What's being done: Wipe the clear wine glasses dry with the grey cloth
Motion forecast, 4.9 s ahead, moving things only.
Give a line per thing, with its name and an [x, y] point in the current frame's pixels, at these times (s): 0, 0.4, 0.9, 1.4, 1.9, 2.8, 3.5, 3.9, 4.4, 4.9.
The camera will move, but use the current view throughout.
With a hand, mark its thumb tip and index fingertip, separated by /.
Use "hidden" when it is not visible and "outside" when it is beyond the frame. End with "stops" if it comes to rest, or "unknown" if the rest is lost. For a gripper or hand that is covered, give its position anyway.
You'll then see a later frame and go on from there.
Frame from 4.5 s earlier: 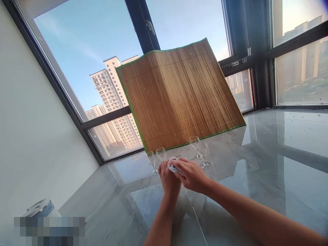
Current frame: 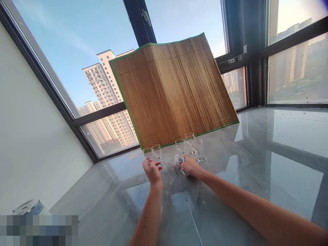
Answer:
grey cloth: [180, 163] [179, 161] [179, 162] [172, 164] [177, 160] [175, 156] [171, 164] [171, 161] [178, 148] [175, 161]
clear wine glass: [148, 155] [158, 156] [163, 156] [167, 160] [169, 161] [167, 159] [166, 163] [167, 161] [170, 157] [151, 159]
left hand: [154, 161]/[150, 158] [163, 163]/[159, 159] [165, 164]/[162, 158] [168, 164]/[164, 159] [165, 169]/[165, 157] [164, 167]/[163, 156] [165, 169]/[162, 158] [166, 168]/[166, 159] [168, 166]/[166, 159] [155, 164]/[157, 156]
right hand: [183, 165]/[181, 165] [183, 163]/[181, 163] [183, 165]/[180, 162] [176, 167]/[170, 150] [182, 162]/[174, 147] [176, 157]/[178, 143] [173, 166]/[171, 150] [174, 163]/[170, 152] [180, 148]/[182, 140] [173, 164]/[172, 156]

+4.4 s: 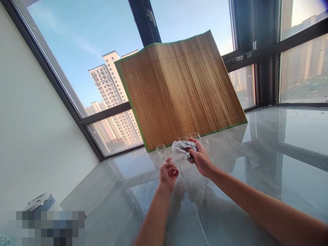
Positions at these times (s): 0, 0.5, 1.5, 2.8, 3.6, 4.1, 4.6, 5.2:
grey cloth: [183, 148] [180, 161] [184, 155] [173, 185] [180, 171] [180, 162] [178, 160] [178, 163]
clear wine glass: [175, 156] [156, 158] [161, 155] [174, 157] [174, 157] hidden hidden hidden
clear wine glass: [161, 151] [161, 151] [161, 151] [161, 151] [162, 156] [165, 158] [170, 158] [172, 161]
left hand: [173, 165]/[171, 158] [160, 163]/[162, 155] [169, 160]/[169, 154] [162, 164]/[158, 160] [168, 162]/[165, 158] [164, 165]/[162, 159] [169, 165]/[167, 157] [168, 166]/[170, 157]
right hand: [186, 147]/[187, 140] [178, 163]/[177, 156] [184, 158]/[185, 149] [182, 181]/[168, 168] [192, 170]/[185, 162] [187, 162]/[181, 149] [177, 167]/[177, 147] [183, 166]/[174, 150]

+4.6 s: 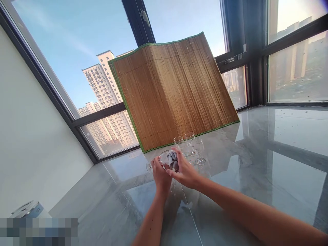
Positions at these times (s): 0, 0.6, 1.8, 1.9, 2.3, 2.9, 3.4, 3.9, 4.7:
grey cloth: [173, 161] [172, 164] [172, 159] [171, 159] [168, 164] [170, 164] [176, 150] [175, 159] [216, 123]
clear wine glass: [165, 159] [166, 163] [164, 160] [163, 161] [165, 163] [165, 163] [153, 157] [147, 160] [186, 166]
left hand: [164, 166]/[162, 158] [163, 168]/[164, 158] [159, 168]/[161, 162] [160, 168]/[162, 162] [161, 167]/[164, 162] [165, 168]/[166, 166] [163, 168]/[160, 161] [160, 164]/[156, 160] [191, 177]/[186, 166]
right hand: [171, 168]/[172, 148] [178, 167]/[169, 151] [174, 162]/[168, 151] [173, 161]/[167, 151] [173, 168]/[165, 152] [171, 169]/[166, 151] [176, 154]/[176, 138] [175, 160]/[173, 148] [213, 127]/[221, 116]

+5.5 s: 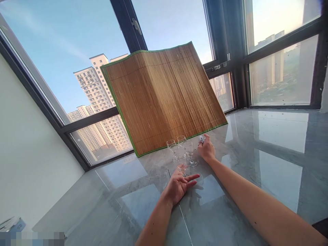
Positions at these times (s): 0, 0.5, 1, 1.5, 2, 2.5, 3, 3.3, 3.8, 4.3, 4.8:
grey cloth: [202, 140] [201, 140] [201, 140] [201, 141] [201, 140] [200, 141] [200, 141] [200, 141] [200, 141] [200, 142] [195, 144]
clear wine glass: [174, 156] [174, 156] [174, 156] [174, 156] [174, 156] [176, 156] [152, 160] [143, 160] stops
clear wine glass: [181, 166] [182, 166] [182, 166] [183, 166] [182, 164] [179, 164] [152, 169] [141, 170] stops
left hand: [187, 183]/[186, 163] [173, 176]/[174, 171] [184, 182]/[183, 173] [192, 184]/[191, 170] [194, 179]/[194, 166] [190, 175]/[192, 161] [162, 183]/[165, 168] [153, 179]/[154, 167] [152, 179]/[153, 171] [149, 180]/[146, 175] [149, 177]/[140, 171]
right hand: [201, 141]/[205, 135] [202, 143]/[204, 136] [200, 142]/[203, 137] [201, 143]/[202, 137] [201, 142]/[201, 137] [200, 143]/[201, 137] [200, 143]/[200, 138] [200, 143]/[200, 138] [200, 143]/[200, 138] [199, 144]/[199, 139] [193, 146]/[190, 142]

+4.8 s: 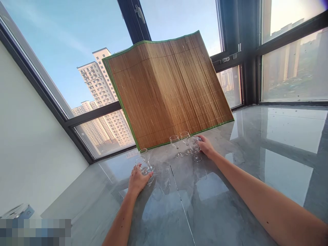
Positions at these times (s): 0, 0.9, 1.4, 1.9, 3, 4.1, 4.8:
grey cloth: [198, 141] [198, 141] [199, 141] [198, 142] [198, 141] [192, 147] [193, 147]
clear wine glass: [193, 145] [193, 145] [193, 145] [193, 145] [193, 145] [187, 161] [155, 172]
clear wine glass: [175, 143] [175, 143] [177, 145] [134, 176] [137, 161] [137, 161] hidden
clear wine glass: [185, 139] [185, 139] [185, 139] [185, 139] [185, 139] [183, 157] [150, 163]
left hand: [151, 172]/[142, 165] [181, 171]/[177, 167] [186, 151]/[182, 150] [147, 180]/[144, 178] [173, 172]/[173, 168] [192, 170]/[195, 170] unknown
right hand: [196, 142]/[193, 138] [196, 143]/[193, 140] [196, 142]/[194, 140] [196, 143]/[194, 140] [196, 143]/[193, 140] [192, 148]/[187, 145] [191, 148]/[187, 145]

